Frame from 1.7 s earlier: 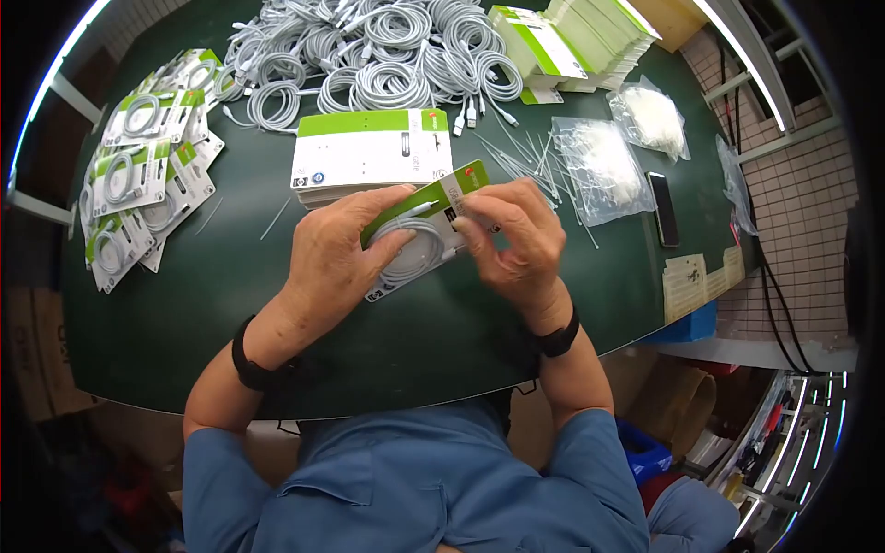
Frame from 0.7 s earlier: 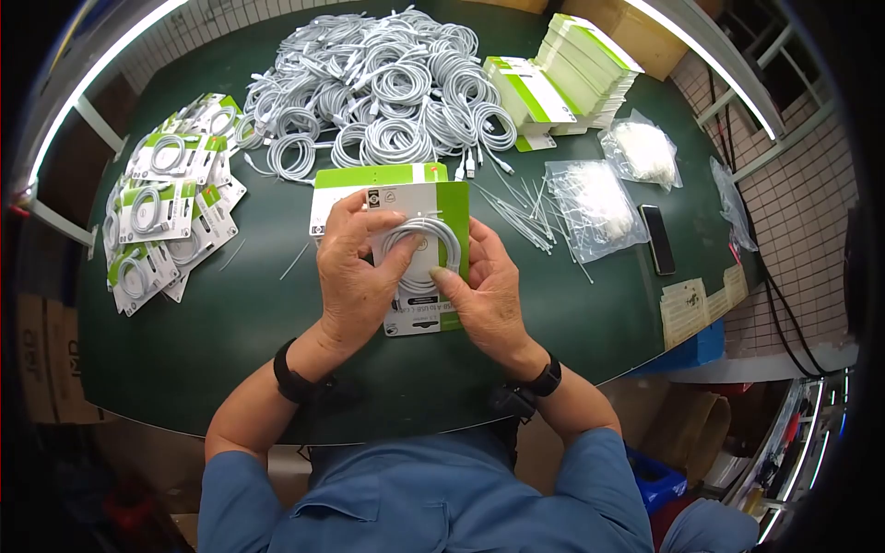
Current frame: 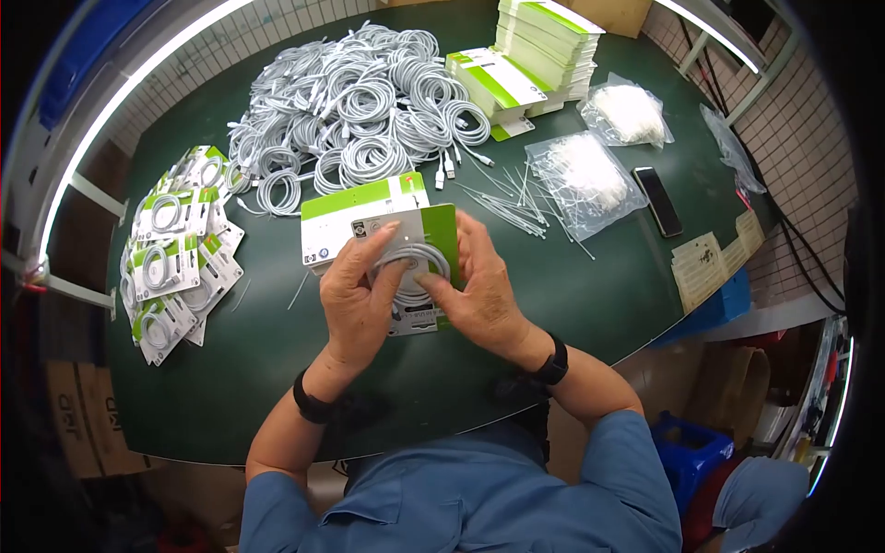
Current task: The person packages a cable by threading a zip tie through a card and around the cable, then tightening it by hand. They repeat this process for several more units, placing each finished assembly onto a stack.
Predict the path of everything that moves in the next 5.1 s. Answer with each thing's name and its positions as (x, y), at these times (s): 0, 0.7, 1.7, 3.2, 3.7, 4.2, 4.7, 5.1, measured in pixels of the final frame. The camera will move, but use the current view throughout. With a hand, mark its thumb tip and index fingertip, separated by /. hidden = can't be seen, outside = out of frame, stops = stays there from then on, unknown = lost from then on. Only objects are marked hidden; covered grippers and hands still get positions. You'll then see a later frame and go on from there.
green and white card with coiled cable: (412, 270) (424, 284) (409, 283) (372, 281) (368, 258) (361, 252) stops
white zip tie: hidden hidden hidden (498, 229) (466, 228) (484, 224) (468, 227) (463, 271)
left hand: (403, 260)/(393, 223) (404, 274)/(411, 255) (405, 301)/(401, 282) (391, 326)/(369, 311) (383, 290)/(368, 280) (378, 285)/(364, 278) (375, 283)/(362, 276) (382, 289)/(364, 281)
right hand: (423, 274)/(449, 202) (430, 275)/(450, 205) (477, 227)/(489, 182) (492, 212)/(490, 207) (477, 232)/(468, 225) (478, 227)/(472, 223) (468, 231)/(468, 225) (466, 282)/(471, 274)

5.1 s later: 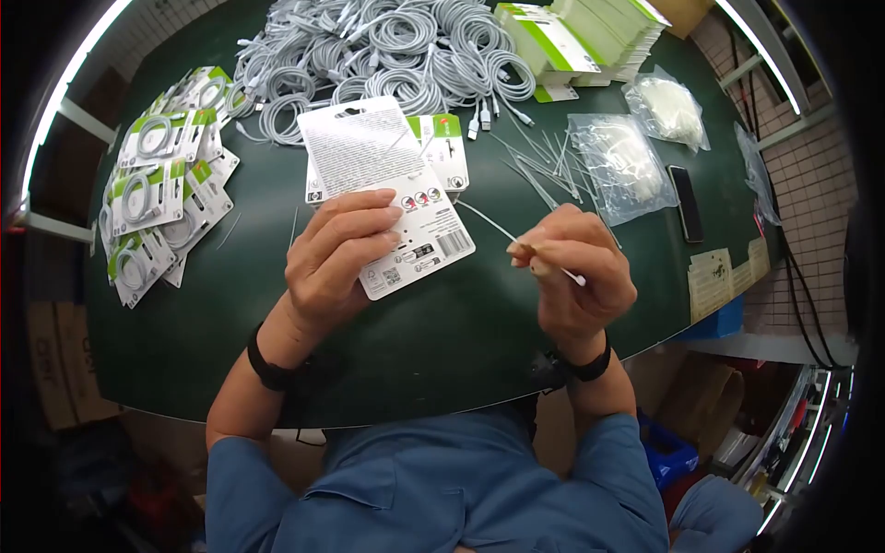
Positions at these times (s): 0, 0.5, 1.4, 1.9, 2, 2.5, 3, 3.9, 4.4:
green and white card with coiled cable: (387, 198) (389, 203) (394, 209) (408, 309) (426, 331) (442, 267) (462, 254) (459, 238) (461, 241)
white zip tie: (520, 242) (486, 293) (466, 297) (474, 332) (482, 348) (476, 257) (477, 242) (483, 266) (480, 274)
left hand: (404, 245)/(387, 234) (405, 252)/(389, 244) (416, 263)/(400, 254) (425, 348)/(442, 344) (455, 352)/(467, 350) (415, 208)/(434, 196) (457, 230)/(464, 197) (447, 220)/(452, 181) (451, 222)/(455, 183)
right hand: (519, 256)/(532, 249) (471, 299)/(483, 290) (455, 296)/(460, 290) (485, 351)/(485, 335) (494, 358)/(490, 339) (500, 250)/(506, 240) (473, 249)/(471, 244) (461, 282)/(487, 272) (458, 296)/(484, 284)

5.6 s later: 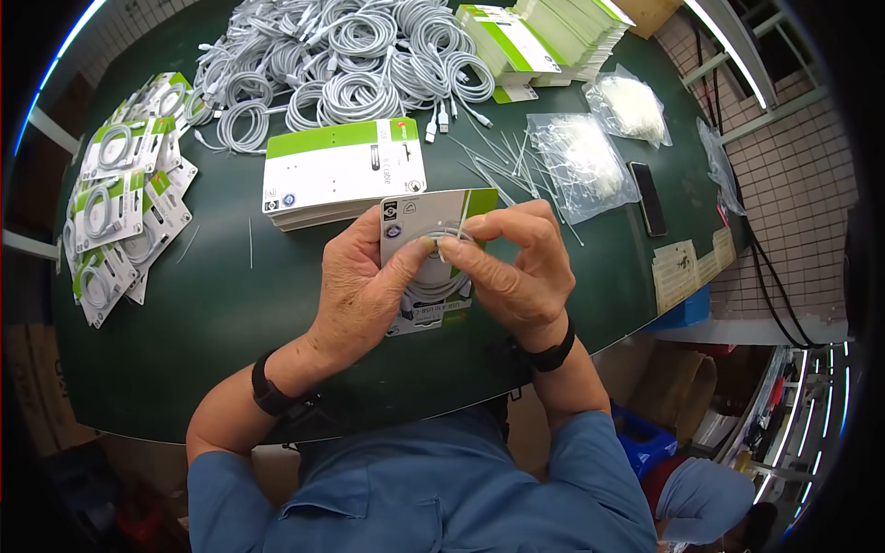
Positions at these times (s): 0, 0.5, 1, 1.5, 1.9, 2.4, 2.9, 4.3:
green and white card with coiled cable: (434, 263) (433, 257) (433, 258) (434, 259) (432, 256) (433, 258) (433, 265) (457, 289)
white zip tie: (449, 241) (447, 244) (445, 243) (443, 244) (436, 244) (448, 246) (448, 243) (472, 271)
left hand: (427, 243)/(432, 207) (424, 242)/(427, 208) (424, 241)/(427, 209) (428, 248)/(431, 216) (426, 240)/(429, 214) (424, 240)/(427, 216) (428, 241)/(435, 214) (448, 280)/(448, 262)
right hand: (454, 250)/(448, 241) (451, 262)/(453, 257) (450, 260)/(453, 258) (446, 239)/(448, 235) (448, 240)/(441, 236) (449, 236)/(445, 230) (489, 207)/(493, 193) (453, 226)/(457, 236)

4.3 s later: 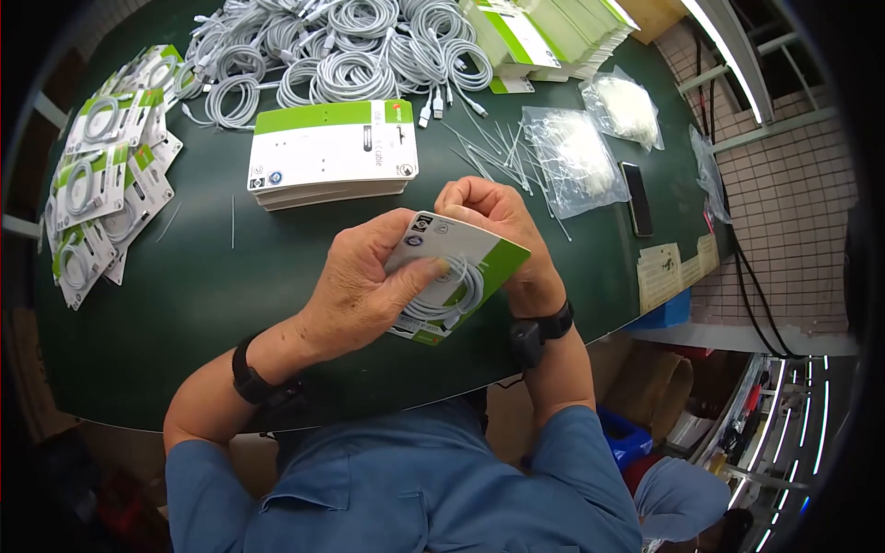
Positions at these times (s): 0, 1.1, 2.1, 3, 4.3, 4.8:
green and white card with coiled cable: (448, 278) (415, 279) (396, 244) (419, 217) (404, 224) (400, 227)
white zip tie: (463, 260) (448, 216) (418, 217) (443, 183) (420, 186) (412, 184)
left hand: (439, 268)/(439, 249) (434, 262)/(423, 243) (408, 225)/(395, 196) (437, 267)/(443, 255) (390, 223)/(389, 214) (379, 224)/(384, 218)
right hand: (446, 212)/(449, 223) (459, 182)/(458, 188) (424, 240)/(415, 202) (473, 183)/(457, 163) (431, 207)/(435, 166) (433, 200)/(425, 167)

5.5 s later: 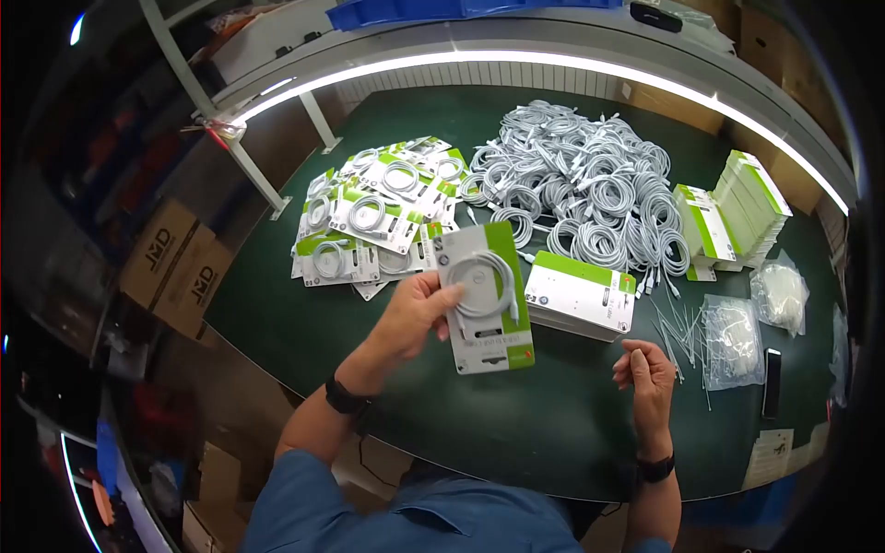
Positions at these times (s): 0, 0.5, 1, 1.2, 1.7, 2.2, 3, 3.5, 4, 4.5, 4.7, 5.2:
green and white card with coiled cable: (481, 296) (371, 189) stops
coiled white USB cable: (510, 228) (510, 228) (510, 228) (510, 228) (497, 226) (488, 203) (642, 329) (660, 328) (600, 360) (573, 388) (565, 396) (563, 394)
left hand: (463, 289)/(472, 296) (384, 220)/(380, 211) (495, 255)/(505, 240) (498, 241)/(509, 235) (495, 240)/(490, 237) (485, 210)/(481, 201) (616, 374)/(654, 359) (610, 398)/(630, 381) (589, 332)/(603, 328) (574, 379)/(582, 369) (558, 390)/(570, 379) (555, 385)/(566, 373)
right hand: (637, 350)/(623, 345) (611, 363)/(604, 357) (608, 365)/(602, 359) (609, 364)/(603, 359) (608, 365)/(602, 360) (608, 366)/(603, 361) (659, 356)/(630, 339) (681, 343)/(666, 319) (631, 354)/(600, 355) (598, 368)/(584, 393) (580, 387)/(574, 406) (577, 393)/(573, 409)

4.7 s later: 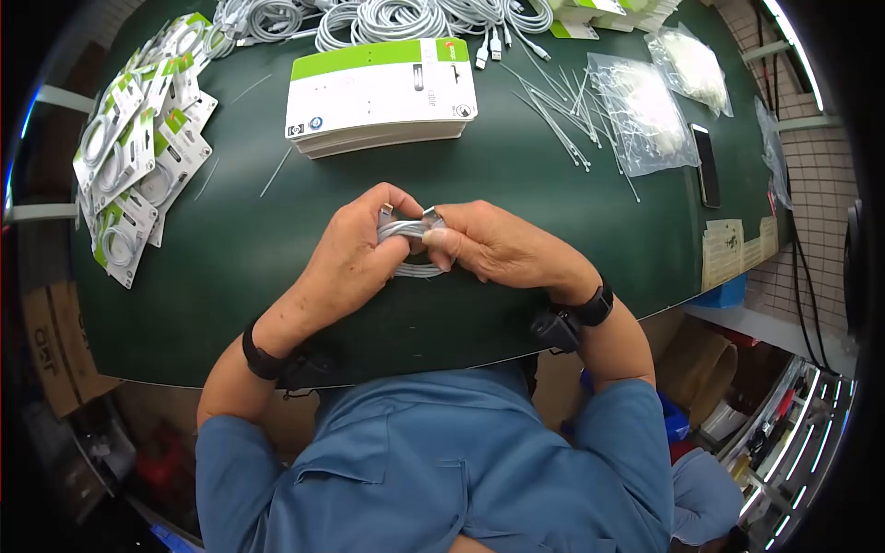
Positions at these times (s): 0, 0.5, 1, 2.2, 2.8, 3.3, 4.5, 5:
coiled white USB cable: (413, 246) (410, 243) (446, 198) (525, 141) (501, 186) (493, 200) (518, 127) (568, 89)
left hand: (401, 239)/(413, 214) (394, 233)/(403, 209) (416, 178)/(403, 82) (504, 206)/(525, 197) (465, 260)/(497, 251) (456, 265)/(488, 258) (442, 183)/(458, 179) (416, 129)/(435, 48)
right hand: (425, 230)/(434, 256) (426, 239)/(435, 259) (471, 194)/(464, 221) (544, 183)/(525, 92) (504, 242)/(495, 214) (500, 272)/(491, 225) (502, 187)/(515, 164) (540, 139)/(550, 124)

